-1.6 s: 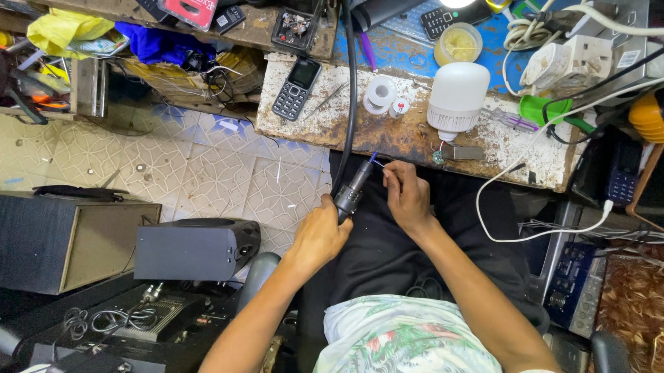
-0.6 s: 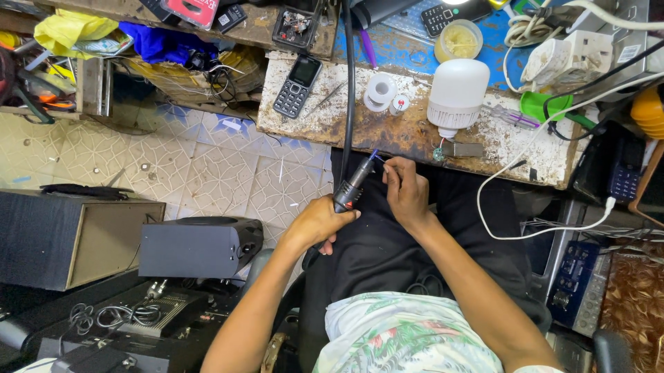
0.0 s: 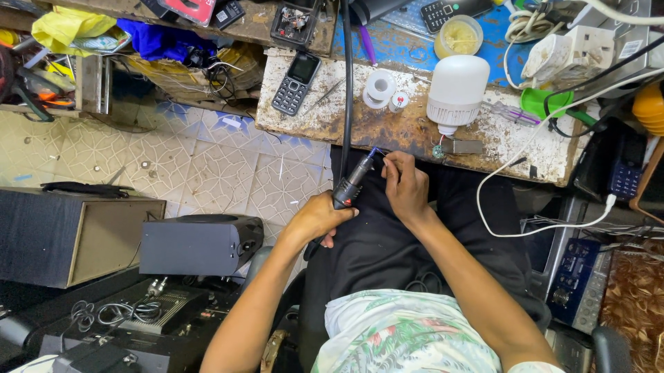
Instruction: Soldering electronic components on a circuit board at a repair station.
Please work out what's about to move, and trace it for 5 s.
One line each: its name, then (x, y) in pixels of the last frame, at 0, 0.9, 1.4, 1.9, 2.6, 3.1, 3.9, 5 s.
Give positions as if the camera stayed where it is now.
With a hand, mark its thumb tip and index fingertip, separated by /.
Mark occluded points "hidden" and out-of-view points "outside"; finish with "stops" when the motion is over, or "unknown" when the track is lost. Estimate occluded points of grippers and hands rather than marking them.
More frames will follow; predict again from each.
thin metal pick: (381, 153) (373, 163) (377, 157) (376, 157) (371, 165) (378, 156) (410, 154) (407, 168)
right hand: (387, 161)/(388, 159) (376, 169)/(378, 166) (381, 163)/(383, 161) (381, 164)/(382, 162) (375, 169)/(377, 166) (382, 162)/(383, 159) (412, 158)/(395, 168) (403, 174)/(391, 181)

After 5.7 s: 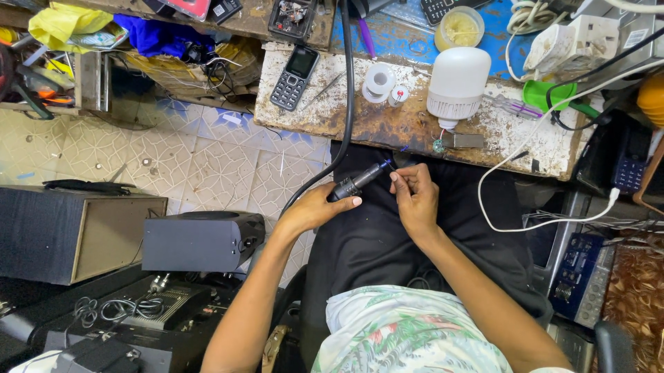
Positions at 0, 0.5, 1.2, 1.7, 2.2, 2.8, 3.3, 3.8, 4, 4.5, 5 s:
left hand: (364, 199)/(344, 199) (363, 201)/(342, 203) (364, 205)/(341, 204) (364, 205)/(341, 198) (367, 201)/(343, 208) (363, 197)/(343, 202) (357, 191)/(343, 205) (356, 188)/(343, 206) (356, 190)/(343, 205) (363, 195)/(343, 200) (358, 190)/(345, 209)

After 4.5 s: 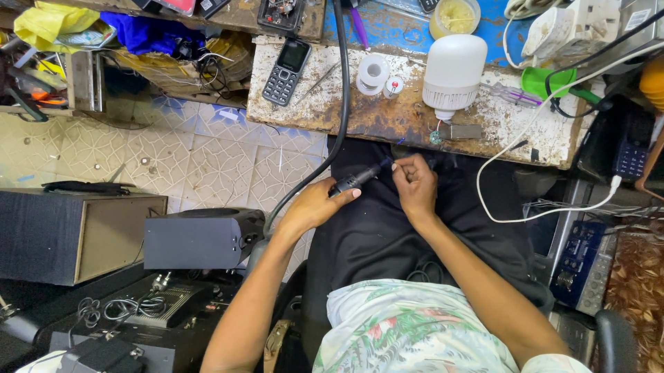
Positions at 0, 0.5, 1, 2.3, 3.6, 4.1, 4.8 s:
left hand: (359, 190)/(340, 196) (355, 185)/(342, 205) (353, 181)/(342, 198) (347, 177)/(340, 195) (349, 184)/(339, 195) (343, 180)/(342, 199) (341, 180)/(340, 200)

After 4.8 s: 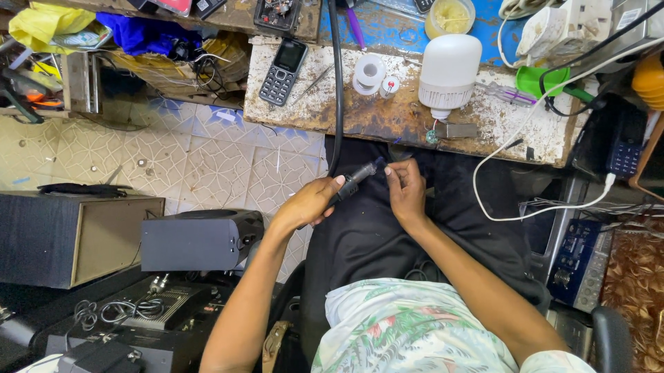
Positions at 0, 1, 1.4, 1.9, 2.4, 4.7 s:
left hand: (339, 180)/(338, 200) (348, 187)/(335, 191) (349, 191)/(332, 188) (351, 198)/(332, 186) stops
right hand: (389, 170)/(390, 167) (393, 168)/(394, 166) (396, 167)/(396, 165) (388, 173)/(389, 170) (387, 174)/(387, 171) outside

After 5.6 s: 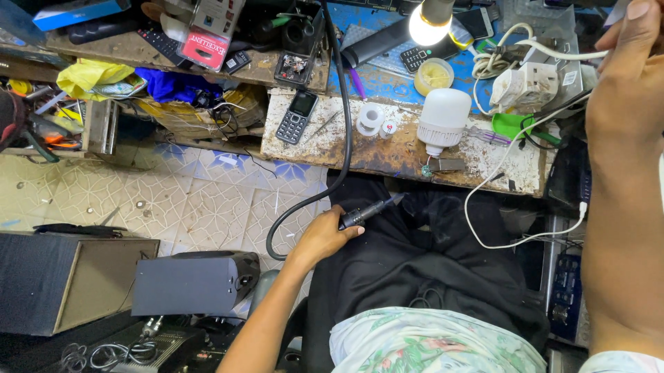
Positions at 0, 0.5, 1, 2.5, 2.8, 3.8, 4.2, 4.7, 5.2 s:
black hot air gun with hose: (357, 216) (359, 216) (357, 218) (359, 221) (359, 222) (358, 221) (363, 224) stops
left hand: (360, 231)/(344, 220) (363, 232)/(346, 221) (362, 233)/(346, 222) (363, 236)/(346, 227) (364, 236)/(347, 226) (363, 236)/(345, 227) (369, 243)/(349, 226) stops
right hand: (643, 12)/(605, 46) outside/(650, 33) outside (663, 5)/(622, 27) outside/(617, 35) (556, 123)/(575, 104) (419, 219)/(414, 214) (404, 223)/(400, 220) (413, 217)/(410, 214)

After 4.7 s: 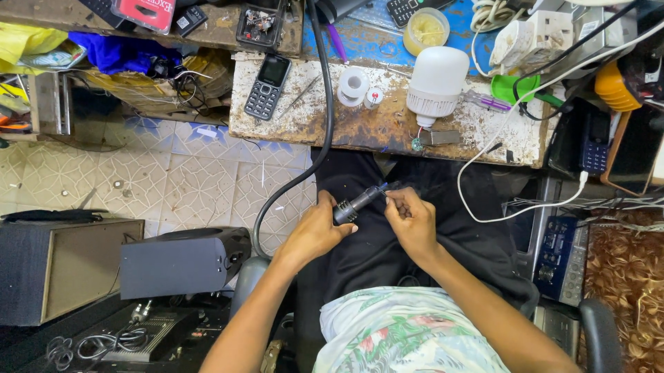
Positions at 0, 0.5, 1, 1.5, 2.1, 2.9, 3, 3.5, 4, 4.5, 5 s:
thin metal pick: (386, 196) (395, 188) (390, 191) (388, 192) (393, 184) (394, 189) (392, 192) (394, 189) (387, 194) (392, 191) (409, 185)
right hand: (391, 201)/(387, 198) (401, 194)/(398, 190) (396, 198)/(394, 195) (395, 199)/(393, 197) (400, 193)/(401, 190) (400, 195)/(399, 193) (398, 198)/(397, 196) (400, 194)/(398, 191) (392, 200)/(391, 196) (397, 198)/(396, 195) (414, 189)/(413, 186)

